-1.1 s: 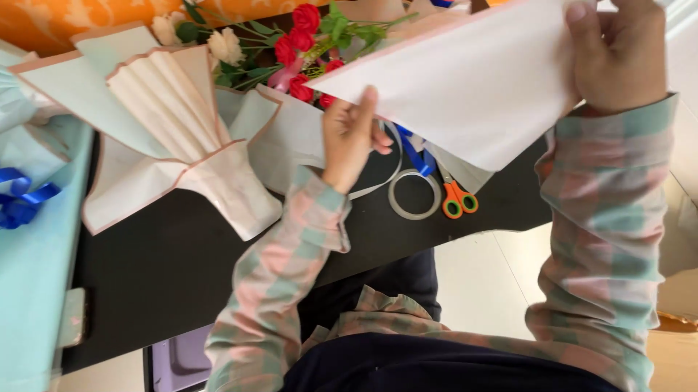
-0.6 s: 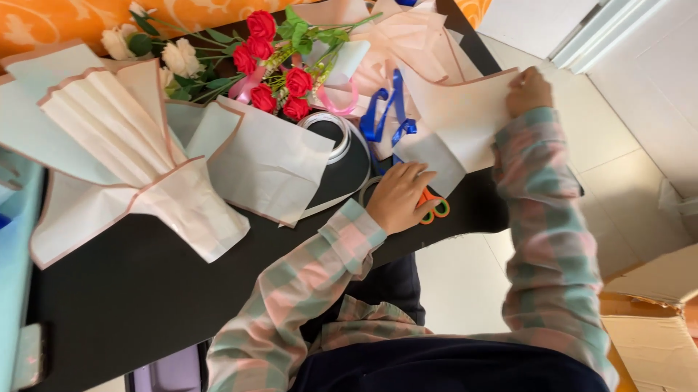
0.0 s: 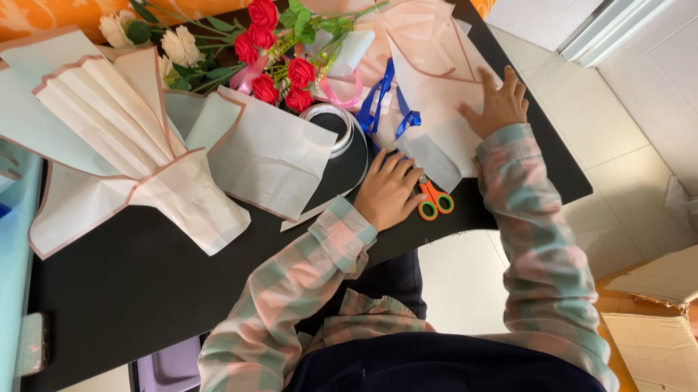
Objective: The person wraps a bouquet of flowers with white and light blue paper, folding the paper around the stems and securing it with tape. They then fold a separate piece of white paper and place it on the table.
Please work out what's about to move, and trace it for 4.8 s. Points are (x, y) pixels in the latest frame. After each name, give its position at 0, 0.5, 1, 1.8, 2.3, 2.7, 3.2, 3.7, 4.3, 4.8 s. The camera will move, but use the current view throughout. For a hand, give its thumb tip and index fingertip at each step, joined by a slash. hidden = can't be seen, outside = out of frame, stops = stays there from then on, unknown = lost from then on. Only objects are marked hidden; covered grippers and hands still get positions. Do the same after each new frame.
pleated white and light blue bouquet wrapper: (142, 155) (142, 155) (139, 165) (32, 176) outside outside outside outside stops
rectangular white paper with brown edge: (273, 155) (273, 155) (273, 155) (282, 110) (258, 85) (213, 113) (214, 170) (204, 164) (211, 160) (210, 161)
large folded pinkish-white paper: (445, 114) (469, 124) stops
left hand: (425, 195)/(419, 170) (327, 191)/(320, 182) (210, 215)/(201, 225) (132, 232)/outside (70, 171)/outside (68, 165)/outside (79, 171)/outside (224, 266)/(215, 229) (200, 222)/(205, 222) (185, 226)/(189, 224)
right hand: (458, 105)/(483, 69) (413, 163)/(420, 129) (292, 183)/(278, 180) (339, 99)/(350, 111) (328, 113)/(331, 104) (268, 152)/(247, 149) (234, 230)/(224, 226) (234, 225)/(228, 222) (232, 224)/(229, 214) (239, 206)/(240, 206)

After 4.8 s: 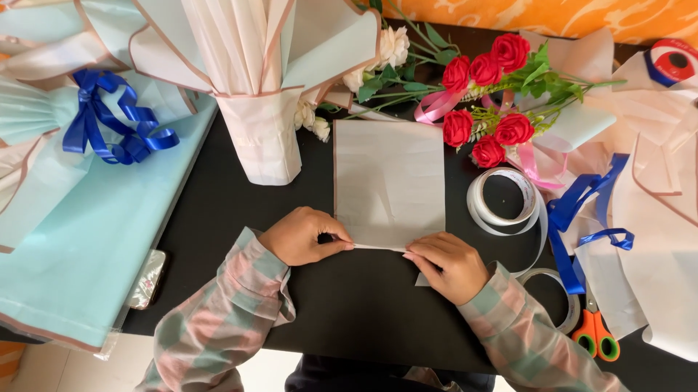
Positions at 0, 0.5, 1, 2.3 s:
left hand: (348, 246)/(352, 246) (341, 245)/(342, 245) (336, 245)/(338, 243) (350, 240)/(346, 243)

